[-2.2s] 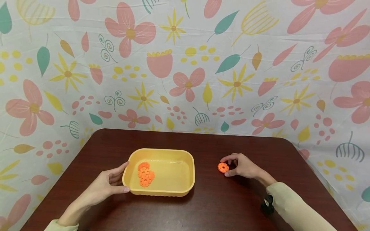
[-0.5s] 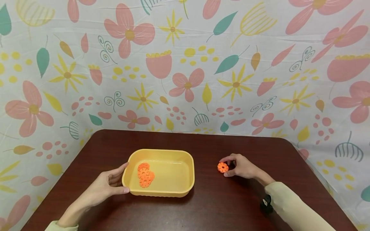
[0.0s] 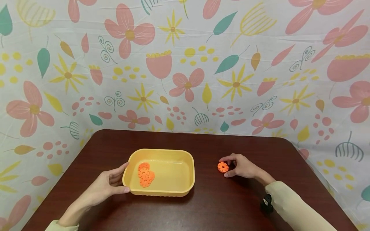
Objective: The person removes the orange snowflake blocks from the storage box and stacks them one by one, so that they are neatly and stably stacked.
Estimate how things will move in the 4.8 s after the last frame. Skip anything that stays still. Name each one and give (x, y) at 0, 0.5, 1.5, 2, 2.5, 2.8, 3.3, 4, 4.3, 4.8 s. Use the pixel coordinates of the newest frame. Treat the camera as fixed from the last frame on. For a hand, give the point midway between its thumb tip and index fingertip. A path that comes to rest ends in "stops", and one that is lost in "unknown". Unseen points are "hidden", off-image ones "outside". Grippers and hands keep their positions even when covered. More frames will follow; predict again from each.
orange snowflake block: (145, 182) (145, 182) (145, 182) (145, 182) (145, 182) (145, 182) (145, 181) (149, 179) (150, 176) (152, 174)
right hand: (228, 168) (228, 168) (180, 166) (160, 176) (153, 179) (152, 181) (151, 183) (155, 180) (157, 177) (159, 175)

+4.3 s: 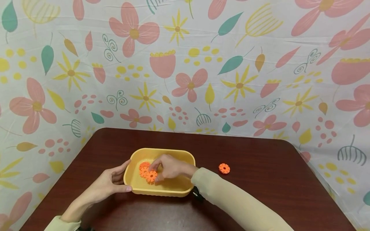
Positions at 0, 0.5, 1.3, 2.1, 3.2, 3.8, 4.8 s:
orange snowflake block: (151, 176) (153, 174) (163, 165) (182, 160) (218, 160) (228, 167) (226, 168)
right hand: (158, 177) (160, 175) (169, 166) (188, 160) (224, 161) (234, 167) (232, 168)

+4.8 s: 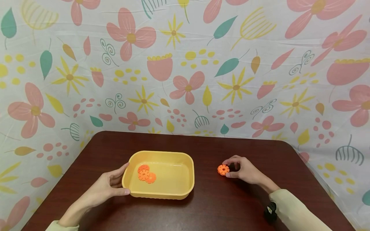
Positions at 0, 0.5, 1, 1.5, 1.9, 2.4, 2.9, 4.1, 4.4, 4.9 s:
right hand: (231, 169) (230, 170) (230, 168) (217, 166) (201, 165) (179, 168) (165, 175) (157, 179) (159, 181) (156, 184)

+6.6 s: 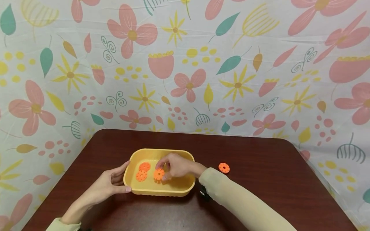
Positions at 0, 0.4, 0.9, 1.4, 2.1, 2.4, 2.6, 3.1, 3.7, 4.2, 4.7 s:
orange snowflake block: (159, 174) (158, 173) (158, 174) (158, 172) (175, 160) (188, 158) (197, 155) (217, 160) (227, 166) stops
right hand: (166, 176) (165, 175) (163, 176) (164, 174) (181, 161) (194, 159) (202, 157) (223, 161) (232, 166) stops

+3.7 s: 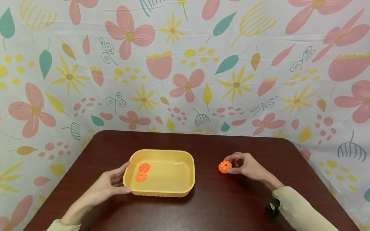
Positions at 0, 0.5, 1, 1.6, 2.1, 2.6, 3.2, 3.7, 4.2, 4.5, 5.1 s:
right hand: (231, 166) (231, 167) (230, 167) (229, 168) (230, 168) (230, 167) (218, 159) (184, 164) (161, 172) (152, 175) (148, 177)

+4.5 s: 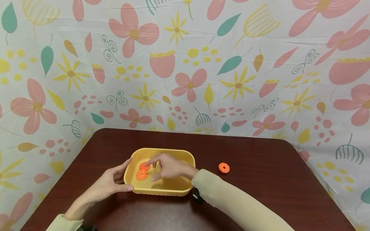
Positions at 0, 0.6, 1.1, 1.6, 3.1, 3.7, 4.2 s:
orange snowflake block: (142, 175) (142, 175) (142, 178) (143, 180) (157, 173) (162, 166) (176, 159)
right hand: (153, 174) (149, 176) (149, 179) (149, 180) (163, 174) (167, 166) (181, 159)

